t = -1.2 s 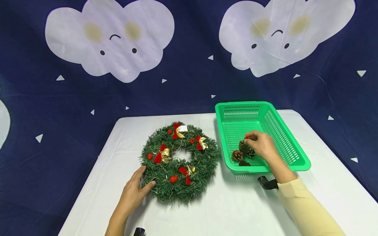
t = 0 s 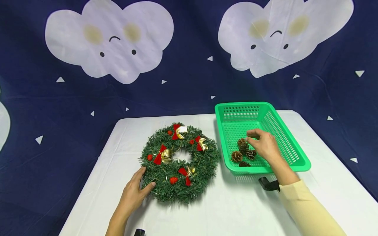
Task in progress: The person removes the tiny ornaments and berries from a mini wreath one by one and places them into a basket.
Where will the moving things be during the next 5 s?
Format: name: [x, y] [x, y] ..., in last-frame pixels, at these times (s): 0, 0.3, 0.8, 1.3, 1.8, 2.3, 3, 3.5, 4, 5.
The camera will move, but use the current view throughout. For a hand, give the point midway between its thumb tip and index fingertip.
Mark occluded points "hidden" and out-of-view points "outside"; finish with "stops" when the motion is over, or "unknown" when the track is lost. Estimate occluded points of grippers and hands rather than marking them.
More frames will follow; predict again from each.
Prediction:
right hand: [248, 135] [242, 135] [233, 135] [222, 134] [209, 133] [200, 133] [195, 133] [191, 133] [190, 132] [190, 139]

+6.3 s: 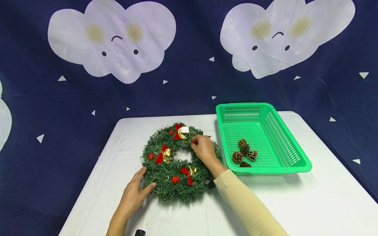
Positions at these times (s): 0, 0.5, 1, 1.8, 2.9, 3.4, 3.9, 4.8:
small red berry: [196, 142] [196, 141] [195, 139] [194, 134] [209, 131] [215, 130] [225, 131] [236, 134]
right hand: [193, 142] [192, 141] [192, 138] [194, 134] [209, 130] [215, 129] [224, 129] [236, 133]

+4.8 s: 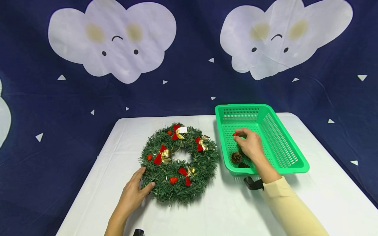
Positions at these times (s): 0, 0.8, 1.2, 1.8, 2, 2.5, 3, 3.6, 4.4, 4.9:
small red berry: [235, 135] [244, 137] [248, 138] [233, 148] stops
right hand: [235, 134] [245, 137] [248, 137] [246, 135] [241, 134] [225, 134] [204, 136] [186, 156] [176, 167] [172, 172]

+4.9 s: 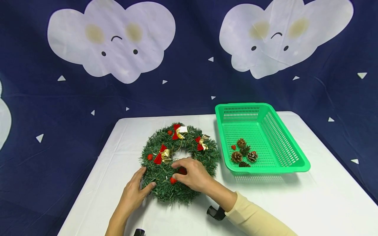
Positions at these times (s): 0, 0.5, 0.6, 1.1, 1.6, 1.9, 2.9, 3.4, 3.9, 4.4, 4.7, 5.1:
larger red berry ornament: [174, 180] [174, 180] [174, 180] [173, 179] [173, 179] [173, 178] [176, 171] [185, 161] [191, 156] [199, 151] [202, 149] [210, 146]
right hand: [172, 172] [171, 178] [171, 178] [171, 180] [170, 180] [170, 180] [174, 172] [182, 162] [188, 156] [197, 150] [201, 149] [208, 145]

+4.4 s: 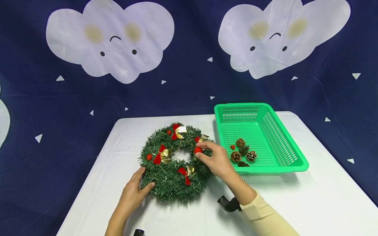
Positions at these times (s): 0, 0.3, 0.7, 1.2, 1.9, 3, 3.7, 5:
larger red berry ornament: [198, 151] [201, 149] [209, 146] [215, 143] [224, 141] [236, 138] [245, 139] [250, 165]
right hand: [196, 150] [200, 149] [207, 145] [215, 142] [223, 140] [236, 137] [244, 137] [247, 137]

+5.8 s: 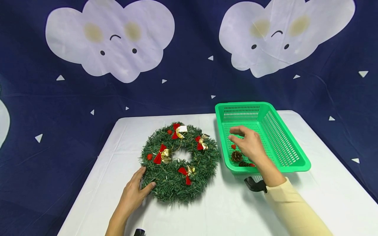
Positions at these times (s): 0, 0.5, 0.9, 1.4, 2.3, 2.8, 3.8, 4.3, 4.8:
right hand: [230, 133] [214, 137] [204, 139] [193, 140] [174, 143] [165, 145] [150, 147] [146, 149] [145, 152]

